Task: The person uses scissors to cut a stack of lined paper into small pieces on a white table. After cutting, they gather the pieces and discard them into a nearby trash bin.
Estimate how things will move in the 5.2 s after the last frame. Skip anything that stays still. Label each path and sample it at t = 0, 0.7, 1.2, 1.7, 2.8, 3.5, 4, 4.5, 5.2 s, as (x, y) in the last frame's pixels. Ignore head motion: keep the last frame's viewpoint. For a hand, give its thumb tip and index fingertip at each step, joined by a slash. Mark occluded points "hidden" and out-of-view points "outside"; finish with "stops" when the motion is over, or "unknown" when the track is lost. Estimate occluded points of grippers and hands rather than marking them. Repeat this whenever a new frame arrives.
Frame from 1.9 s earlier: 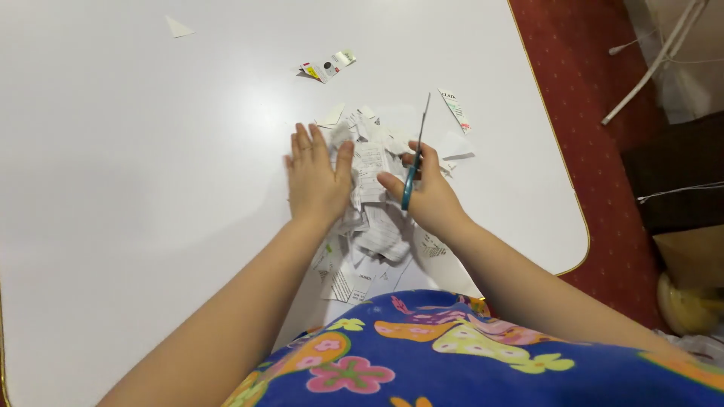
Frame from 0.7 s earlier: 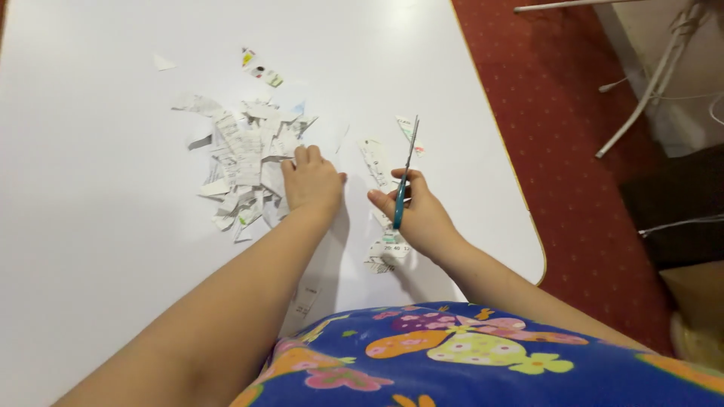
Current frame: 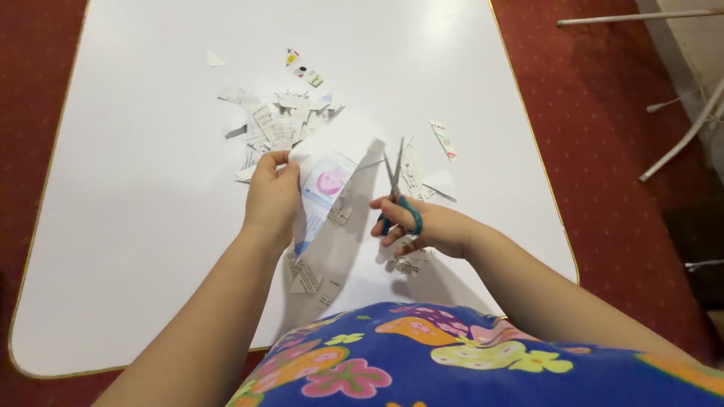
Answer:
teal-handled scissors: (396, 197) (375, 216) (379, 192) (379, 181) (373, 199) (386, 185) (396, 183) (375, 200) (384, 189)
paper sheet with pink and blue picture: (331, 172) (334, 164) (329, 177) (336, 187) (340, 166) (359, 165) (340, 173) (355, 142) (361, 166)
left hand: (292, 162)/(296, 157) (296, 150)/(303, 143) (300, 161)/(306, 155) (311, 175)/(318, 174) (318, 141)/(320, 139) (348, 187)/(348, 191) (332, 188)/(334, 194) (344, 163)/(340, 167) (355, 180)/(351, 192)
right hand: (385, 203)/(372, 210) (371, 214)/(353, 241) (369, 193)/(367, 219) (370, 178)/(367, 206) (355, 212)/(365, 231) (363, 197)/(378, 214) (381, 188)/(384, 210) (359, 216)/(364, 231) (369, 200)/(374, 220)

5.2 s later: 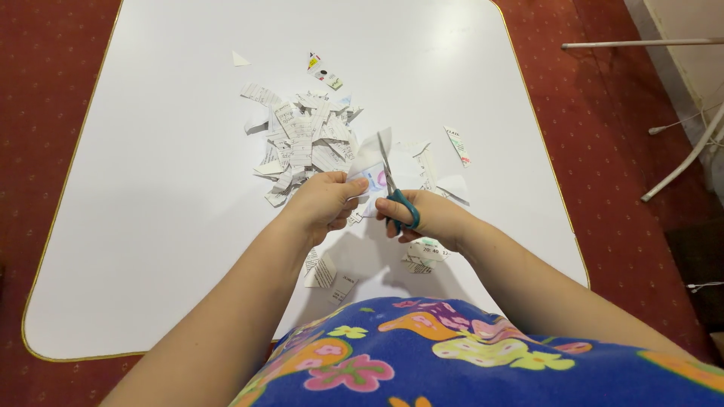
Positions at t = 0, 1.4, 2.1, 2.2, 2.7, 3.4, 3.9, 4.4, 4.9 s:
teal-handled scissors: (393, 191) (385, 205) (386, 204) (383, 200) (390, 199) (410, 171) (398, 200) (391, 216) (408, 199)
paper sheet with pink and blue picture: (371, 167) (369, 140) (368, 163) (371, 166) (377, 175) (377, 164) (360, 146) (368, 183) hidden
left hand: (364, 181)/(360, 192) (359, 135)/(350, 169) (353, 143)/(354, 177) (356, 147)/(355, 183) (364, 161)/(359, 196) (376, 156)/(369, 193) (349, 166)/(353, 172) (359, 186)/(351, 193) (378, 179)/(349, 166)
right hand: (377, 200)/(380, 222) (374, 215)/(372, 238) (366, 220)/(376, 237) (371, 216)/(371, 234) (376, 205)/(379, 230) (386, 186)/(384, 182) (381, 211)/(376, 223) (377, 238)/(390, 248) (380, 216)/(404, 194)

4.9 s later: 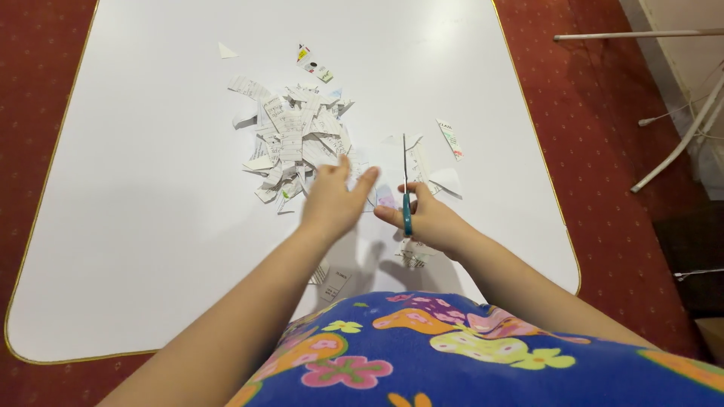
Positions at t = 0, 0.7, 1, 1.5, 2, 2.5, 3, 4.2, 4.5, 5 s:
teal-handled scissors: (406, 194) (380, 189) (365, 182) (385, 186) (476, 204) (477, 208) (476, 240) stops
large bunch of lined paper scraps: (294, 138) (294, 138) (294, 138) (294, 138) (294, 138) (294, 138) (294, 138) (297, 175) (313, 161) (299, 180)
left hand: (376, 175)/(346, 161) (382, 178)/(378, 201) (365, 169)/(370, 191) (383, 170)/(373, 194) (365, 207)/(359, 202) (368, 219)/(360, 202) (381, 280)/(396, 250) (242, 155)/(205, 145) (313, 168)/(283, 145) (263, 135)/(235, 114)
right hand: (378, 212)/(402, 189) (372, 228)/(385, 181) (387, 224)/(379, 185) (400, 214)/(401, 199) (478, 224)/(489, 214) (481, 230)/(492, 215) (401, 278)/(410, 233) (404, 160)/(434, 142) (352, 176)/(375, 152) (360, 170)/(374, 151)

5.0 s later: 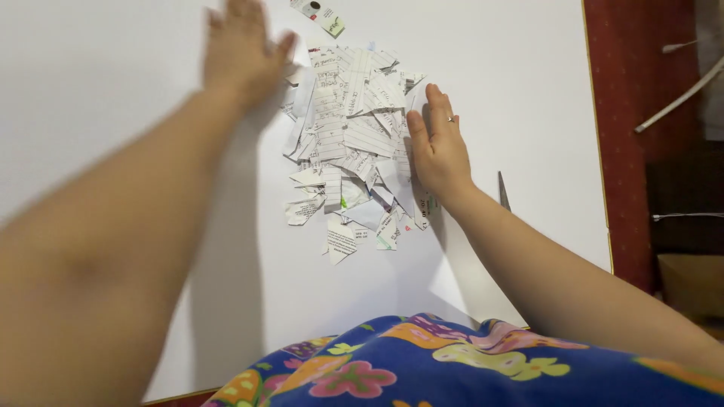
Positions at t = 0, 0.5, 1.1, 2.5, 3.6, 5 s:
large bunch of lined paper scraps: (353, 136) (375, 135) (377, 141) (417, 97) (611, 54) (704, 53)
left hand: (292, 38)/outside (375, 1)/outside (309, 77)/(280, 44) (408, 136)/(375, 98) (573, 104)/(546, 74) (673, 83)/(651, 58)
right hand: (414, 115)/(433, 88) (397, 148)/(434, 99) (411, 169)/(456, 114) (432, 119)/(461, 99) (587, 114)/(588, 73) (717, 75)/(691, 65)

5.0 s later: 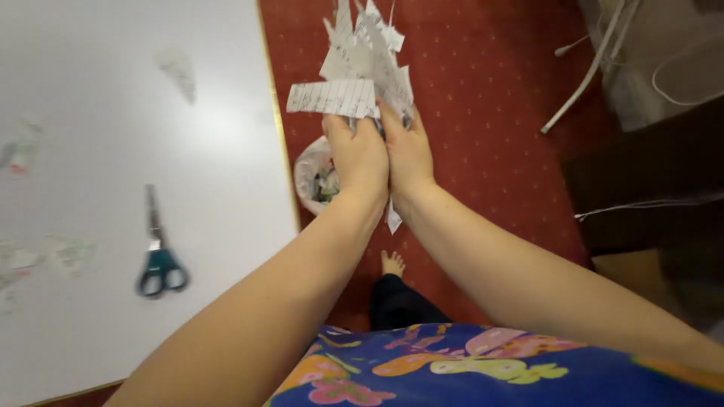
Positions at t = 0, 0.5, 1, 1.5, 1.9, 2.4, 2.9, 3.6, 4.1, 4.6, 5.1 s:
large bunch of lined paper scraps: (360, 79) (350, 94) (320, 159) (313, 163) (316, 169) (315, 208) stops
small bunch of paper scraps: (28, 243) (28, 243) (28, 243) (28, 243) (28, 243) (28, 243) (28, 243) (28, 243) (4, 311) (99, 263) (117, 275)
left hand: (364, 105)/(348, 85) (359, 126)/(343, 115) (333, 178)/(315, 171) (320, 178)/(304, 170) (313, 175)/(307, 173) (289, 174)/(288, 186) (310, 167)/(299, 159) (147, 297)/(34, 326) (148, 298)/(30, 301) (104, 287)/(47, 292) (31, 207)/(24, 180)
right hand: (382, 93)/(381, 81) (369, 113)/(368, 111) (338, 167)/(336, 167) (327, 169)/(324, 165) (328, 163)/(317, 169) (337, 167)/(337, 175) (334, 160)/(331, 151) (191, 259)/(193, 217) (216, 189)/(235, 143) (174, 293)/(156, 212) (192, 367)/(124, 297)

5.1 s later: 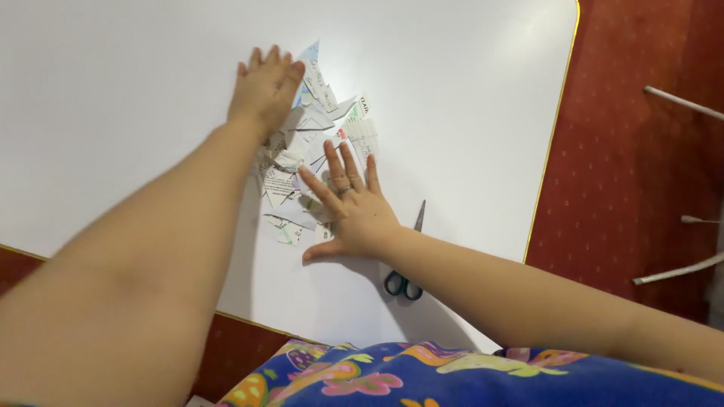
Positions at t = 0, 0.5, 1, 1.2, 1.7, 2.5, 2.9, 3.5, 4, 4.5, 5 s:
small bunch of paper scraps: (313, 147) (330, 156) (333, 152) (334, 157) (346, 147) (564, 139) (537, 175) (469, 213) (468, 221) stops
left hand: (298, 65)/(287, 53) (280, 163)/(240, 143) (323, 135)/(282, 122) (335, 138)/(302, 119) (337, 125)/(314, 102) (508, 109)/(510, 94) (491, 178)/(486, 156) (447, 216)/(442, 206) (425, 215)/(418, 213) (405, 210)/(404, 215) (466, 197)/(472, 210)
right hand: (307, 262)/(304, 167) (345, 161)/(373, 86) (345, 148)/(346, 114) (353, 137)/(336, 111) (356, 124)/(326, 110) (539, 114)/(503, 112) (511, 179)/(492, 164) (459, 217)/(445, 216) (449, 226)/(447, 223) (444, 231)/(430, 230) (481, 215)/(463, 216)

